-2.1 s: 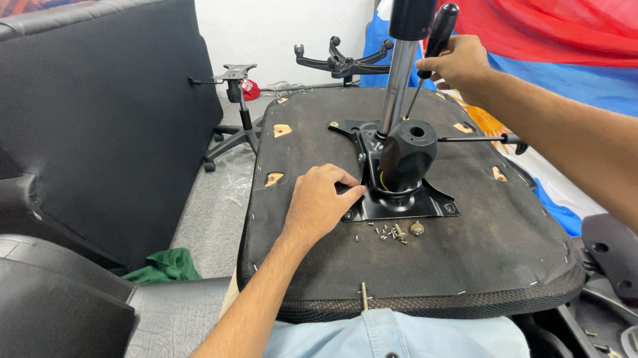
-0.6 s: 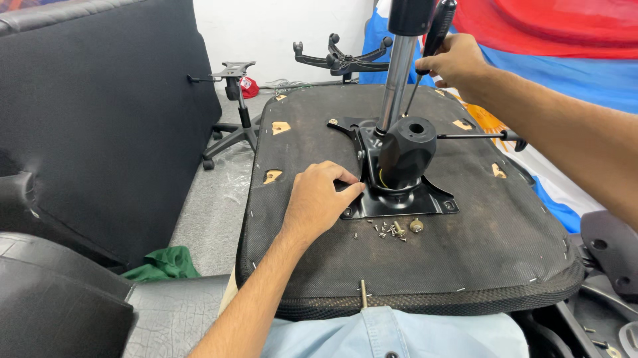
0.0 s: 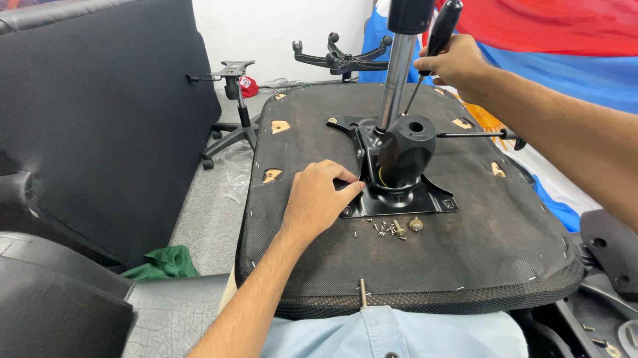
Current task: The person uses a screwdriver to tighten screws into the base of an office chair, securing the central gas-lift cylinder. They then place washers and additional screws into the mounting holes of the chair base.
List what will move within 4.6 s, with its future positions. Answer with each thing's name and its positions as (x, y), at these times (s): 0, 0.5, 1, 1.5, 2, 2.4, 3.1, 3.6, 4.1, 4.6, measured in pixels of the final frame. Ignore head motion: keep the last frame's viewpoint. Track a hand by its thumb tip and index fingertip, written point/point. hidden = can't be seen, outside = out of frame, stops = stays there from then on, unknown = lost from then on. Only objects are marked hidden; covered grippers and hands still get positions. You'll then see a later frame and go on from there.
black-handled screwdriver: (430, 57) (423, 57) (431, 58) (432, 58) (443, 76) (439, 104) (433, 108) stops
right hand: (418, 64)/(423, 57) (419, 65)/(425, 59) (425, 63)/(429, 57) (424, 65)/(429, 59) (413, 86)/(428, 92) (400, 118)/(423, 112) (402, 117)/(411, 110) (410, 114)/(411, 103) (404, 108)/(411, 98) (404, 115)/(425, 112)

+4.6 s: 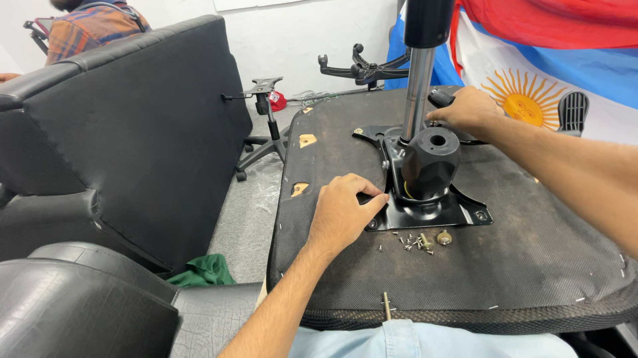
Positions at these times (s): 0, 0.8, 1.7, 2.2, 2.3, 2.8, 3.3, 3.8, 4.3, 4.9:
right hand: (431, 120)/(454, 115) (428, 122)/(439, 120) (431, 123)/(444, 118) (429, 124)/(446, 121) (431, 124)/(444, 121) (431, 123)/(443, 119) (432, 124)/(442, 119) (430, 125)/(445, 120) (435, 122)/(444, 119) (432, 122)/(440, 117)

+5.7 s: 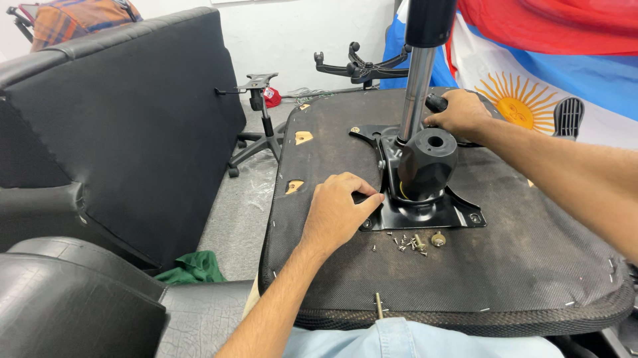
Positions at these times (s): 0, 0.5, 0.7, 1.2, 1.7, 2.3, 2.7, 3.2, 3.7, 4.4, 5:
black-handled screwdriver: (457, 112) (461, 110) (461, 112) (461, 112) (462, 111) (461, 108) (475, 90) (507, 76) (413, 149) (413, 161) (512, 150)
brass-coloured mounting bolt: hidden hidden hidden hidden hidden hidden (436, 94) (439, 69) (361, 157) (358, 165) (348, 174)
left hand: (380, 197)/(371, 200) (380, 198)/(371, 199) (381, 198)/(372, 198) (381, 198)/(372, 199) (382, 197)/(373, 199) (381, 197)/(374, 200) (380, 192)/(372, 196) (372, 173)/(365, 174) (384, 176)/(363, 151) (363, 170)/(357, 165) (352, 178)/(351, 171)
right hand: (427, 124)/(440, 116) (429, 124)/(442, 114) (431, 124)/(440, 116) (431, 122)/(441, 115) (433, 121)/(440, 113) (435, 113)/(440, 107) (438, 88)/(450, 78) (452, 70)/(467, 56) (363, 153)/(376, 129) (361, 160)/(377, 140) (459, 144)/(488, 132)

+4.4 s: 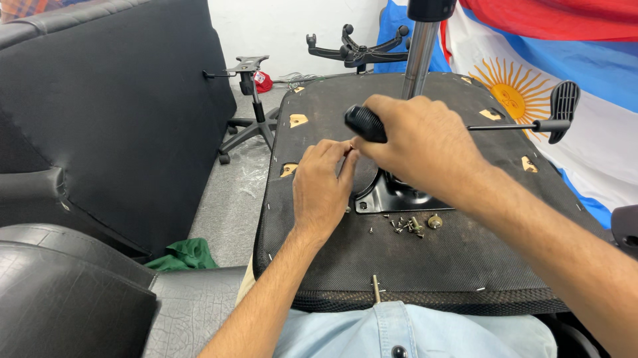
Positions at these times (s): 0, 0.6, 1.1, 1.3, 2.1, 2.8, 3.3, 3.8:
black-handled screwdriver: (409, 142) (505, 133) (502, 187) (502, 186) (416, 24) (347, 68) (324, 85) (284, 101)
brass-coloured mounting bolt: (352, 147) (341, 158) hidden hidden hidden hidden hidden hidden
left hand: (357, 153)/(351, 148) (345, 162)/(344, 155) (350, 167)/(353, 163) (359, 175)/(360, 174) (353, 159)/(350, 158) (349, 160)/(346, 163) (337, 122)/(302, 96) (296, 107)/(290, 111)
right hand: (355, 141)/(372, 121) (453, 127)/(482, 116) (453, 169)/(461, 144) (453, 169)/(461, 145) outside (333, 63)/(346, 32) (311, 80)/(326, 45) (323, 139)/(316, 89)

